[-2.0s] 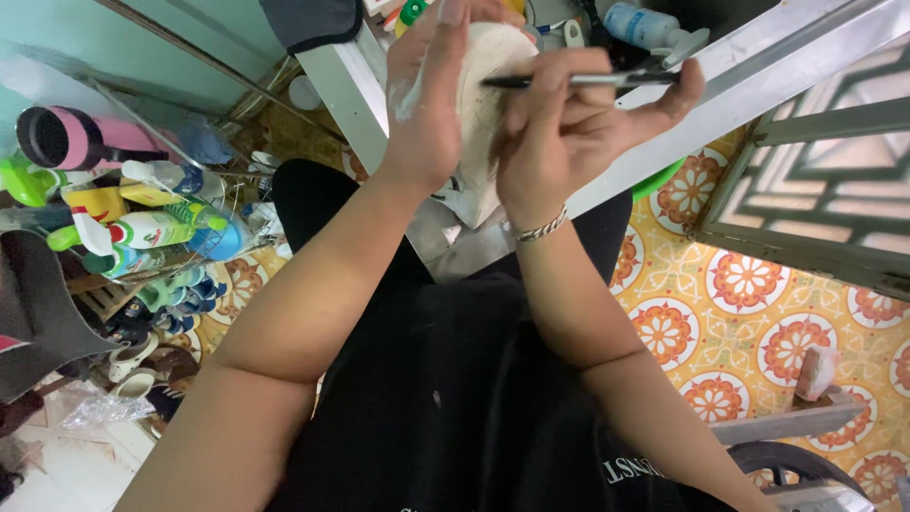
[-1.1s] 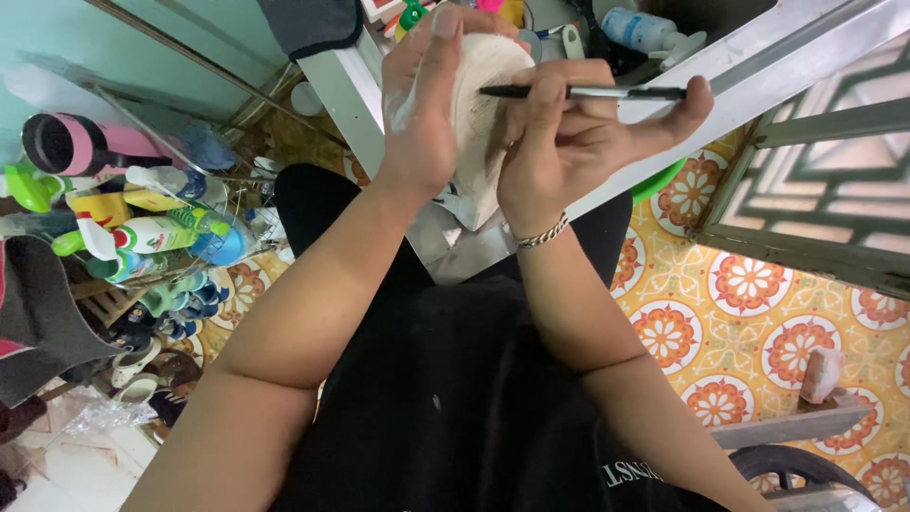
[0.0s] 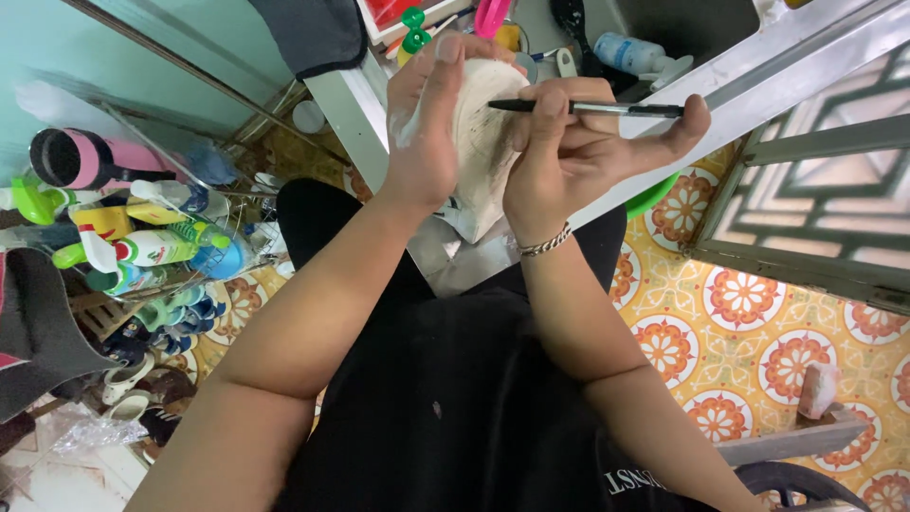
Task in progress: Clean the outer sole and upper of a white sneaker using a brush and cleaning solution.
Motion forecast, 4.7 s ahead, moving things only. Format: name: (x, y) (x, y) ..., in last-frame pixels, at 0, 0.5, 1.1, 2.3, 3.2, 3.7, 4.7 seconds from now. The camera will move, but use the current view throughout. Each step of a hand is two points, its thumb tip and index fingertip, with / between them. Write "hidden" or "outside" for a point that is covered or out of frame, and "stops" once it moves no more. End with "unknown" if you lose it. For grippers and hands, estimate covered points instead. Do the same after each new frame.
black ballpoint pen: (586, 108) (589, 102) (578, 115) (587, 111) (572, 111) (567, 118) (570, 121)
right hand: (558, 93)/(693, 93) (559, 91)/(686, 94) (549, 102)/(683, 109) (561, 97)/(689, 104) (538, 104)/(672, 96) (542, 103)/(677, 98) (547, 108)/(668, 108)

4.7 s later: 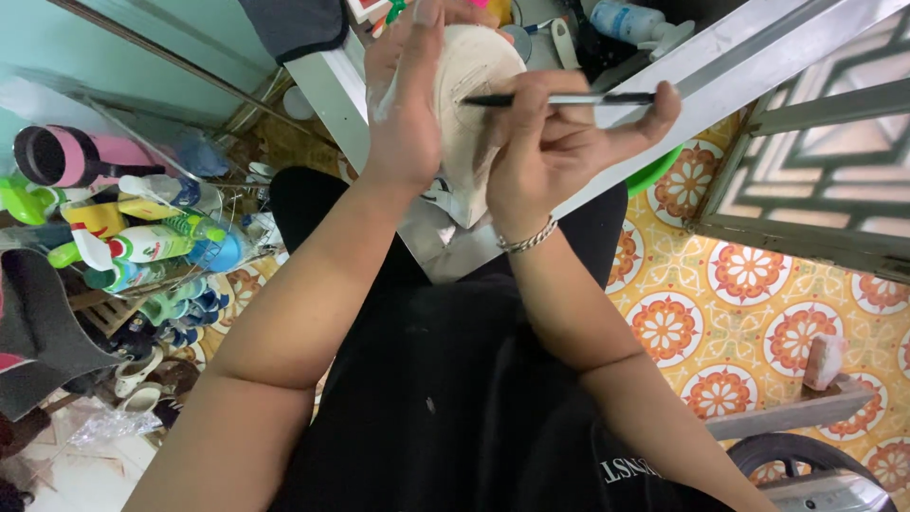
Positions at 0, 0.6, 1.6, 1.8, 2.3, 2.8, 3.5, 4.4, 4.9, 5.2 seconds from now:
black ballpoint pen: (560, 100) (561, 96) (559, 101) (573, 87) (554, 107) (610, 138) (561, 137) (560, 137) (554, 154) (549, 155)
left hand: (418, 17)/(476, 36) (412, 18)/(474, 36) (414, 22)/(475, 37) (413, 18)/(476, 38) (419, 26)/(478, 50) (438, 43)/(441, 25) (438, 42)/(451, 37) (439, 44)/(435, 24) unknown
right hand: (535, 86)/(664, 82) (532, 84)/(657, 78) (536, 84)/(659, 89) (541, 78)/(669, 79) (533, 90)/(662, 89) (597, 126)/(694, 124) (531, 125)/(556, 130) (523, 124)/(550, 136) (516, 139)/(541, 155) (512, 139)/(538, 153)

